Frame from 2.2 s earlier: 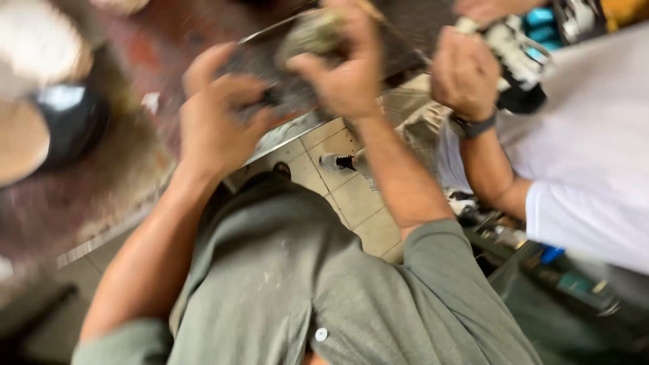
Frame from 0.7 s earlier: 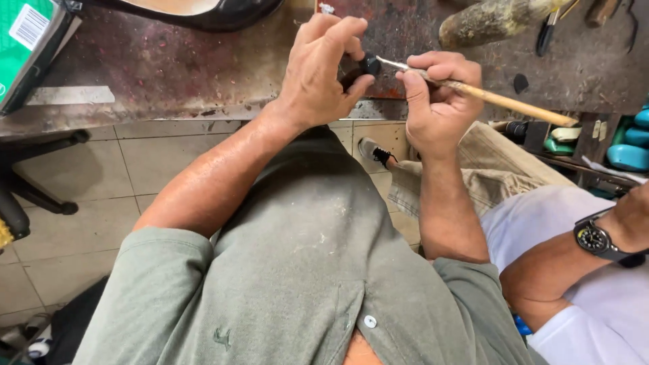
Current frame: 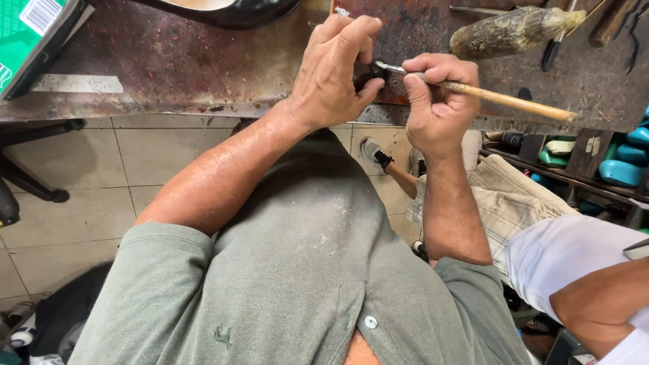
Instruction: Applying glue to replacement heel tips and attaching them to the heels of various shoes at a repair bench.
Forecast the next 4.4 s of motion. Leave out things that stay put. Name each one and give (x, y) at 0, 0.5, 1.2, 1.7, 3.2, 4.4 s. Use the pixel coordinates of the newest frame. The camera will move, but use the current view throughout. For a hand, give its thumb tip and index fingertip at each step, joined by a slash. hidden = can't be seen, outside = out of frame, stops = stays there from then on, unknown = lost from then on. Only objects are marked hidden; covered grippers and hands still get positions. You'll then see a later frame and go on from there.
long wooden-handled brush: (475, 92) (477, 103) (503, 92) (488, 73) (498, 82) (470, 85)
left hand: (374, 81)/(375, 27) (359, 94)/(372, 62) (359, 92)/(369, 64) (359, 92)/(370, 57) (362, 83)/(372, 68) (343, 77)/(362, 60)
right hand: (413, 72)/(431, 75) (415, 82)/(433, 88) (437, 67)/(455, 72) (411, 70)/(435, 68) (416, 80)/(440, 79) (399, 70)/(417, 71)

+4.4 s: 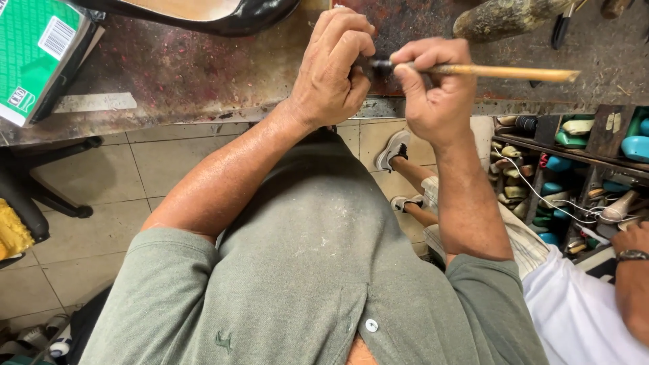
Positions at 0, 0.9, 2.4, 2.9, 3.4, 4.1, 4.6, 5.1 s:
crusty glue bottle: (510, 14) (510, 14) (510, 14) (510, 14) (510, 14) (585, 56) (586, 89) (538, 91)
long wooden-handled brush: (475, 70) (510, 66) (484, 157) (495, 164) (600, 69) (590, 41) stops
small black heel tip: (374, 67) (383, 86) hidden hidden hidden hidden hidden hidden
small black heel tip: (534, 82) (534, 82) (534, 82) (534, 82) (534, 82) (536, 78) (537, 75) (476, 73)
left hand: (344, 74)/(363, 55) (364, 91)/(383, 58) unknown
right hand: (400, 62)/(419, 62) (430, 67)/(455, 64) (428, 136)/(454, 140) (439, 134)/(458, 142) (580, 92)/(594, 72) (539, 52)/(592, 31) (555, 100)/(607, 77) (537, 100)/(543, 76)

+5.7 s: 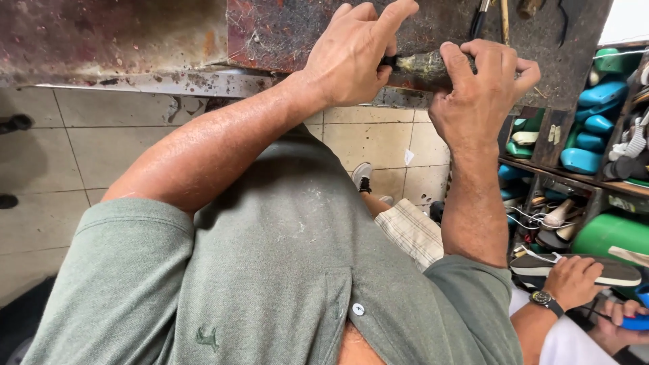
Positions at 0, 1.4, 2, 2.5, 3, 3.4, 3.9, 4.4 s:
crusty glue bottle: (438, 67) (434, 61) (545, 72) (581, 67) (563, 50) stops
long wooden-handled brush: (505, 20) (505, 20) (505, 20) (505, 20) (505, 20) (540, 122) (501, 73) (497, 72)
left hand: (378, 69)/(413, 12) (374, 68)/(409, 15) (378, 65)/(405, 24) (377, 72)/(402, 28) stops
right hand: (465, 86)/(444, 50) (474, 71)/(443, 41) (518, 92)/(548, 61) (548, 51)/(613, 52) (504, 110)/(513, 85) (464, 108)/(468, 112) (429, 58)/(438, 64) (424, 55)/(431, 63)

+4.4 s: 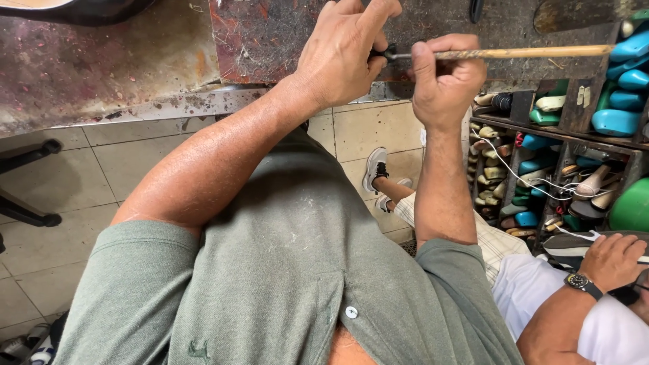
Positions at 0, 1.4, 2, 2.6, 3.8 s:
long wooden-handled brush: (501, 54) (529, 57) (506, 66) (505, 61) (520, 77)
left hand: (368, 60)/(393, 18) (365, 53)/(380, 49) (361, 53)/(380, 46) (353, 47)/(376, 46) (360, 51)/(375, 54)
right hand: (420, 42)/(429, 49) (434, 35)/(443, 46) (412, 40)/(422, 49) (417, 39)/(427, 47) (420, 53)/(430, 61)

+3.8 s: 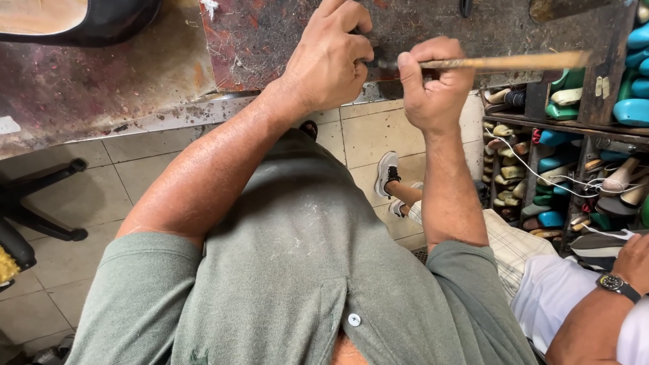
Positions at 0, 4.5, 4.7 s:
long wooden-handled brush: (485, 63) (465, 29) (465, 29)
black high-heeled shoe: (66, 20) (215, 46) (218, 68)
left hand: (350, 55)/(365, 56) (241, 74)/(252, 21) (241, 97)/(254, 50)

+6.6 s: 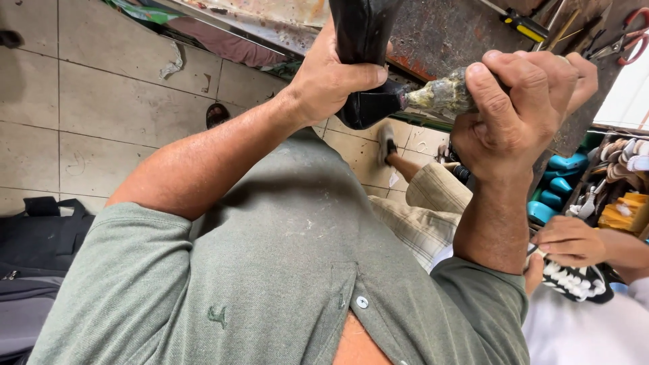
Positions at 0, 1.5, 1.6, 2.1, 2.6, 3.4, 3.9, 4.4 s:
crusty glue bottle: (461, 92) hidden hidden hidden (471, 40) stops
long wooden-handled brush: hidden hidden hidden (513, 214) (483, 218) (482, 180) (451, 192) (404, 215)
black high-heeled shoe: (365, 49) (259, 38) (261, 38) (332, 76) (321, 58) (314, 51) (297, 63) (262, 70)
left hand: (385, 74)/(378, 39) (277, 76)/outside (280, 77)/outside (351, 98)/(361, 66) (345, 96)/(360, 59) (339, 97)/(345, 61) (320, 105)/(323, 69) (290, 110)/(270, 61)

